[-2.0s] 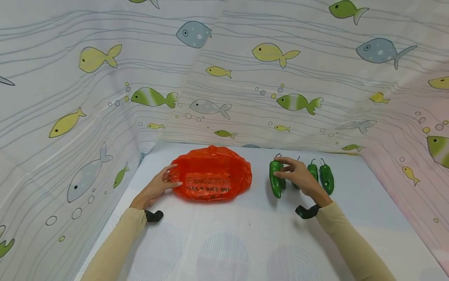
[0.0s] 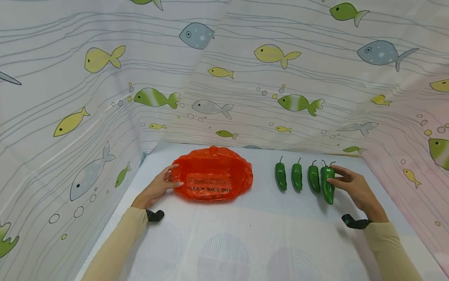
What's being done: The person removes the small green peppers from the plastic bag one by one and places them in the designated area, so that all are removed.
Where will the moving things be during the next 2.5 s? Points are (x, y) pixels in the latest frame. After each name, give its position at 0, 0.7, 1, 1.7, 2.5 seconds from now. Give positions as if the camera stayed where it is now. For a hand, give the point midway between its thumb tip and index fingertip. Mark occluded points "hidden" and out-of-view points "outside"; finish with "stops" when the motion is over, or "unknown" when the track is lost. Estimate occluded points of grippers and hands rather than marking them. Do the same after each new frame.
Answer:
small green pepper: (328, 184) (341, 186) (342, 185) stops
right hand: (328, 174) (339, 175) (340, 175) (338, 173) (340, 170)

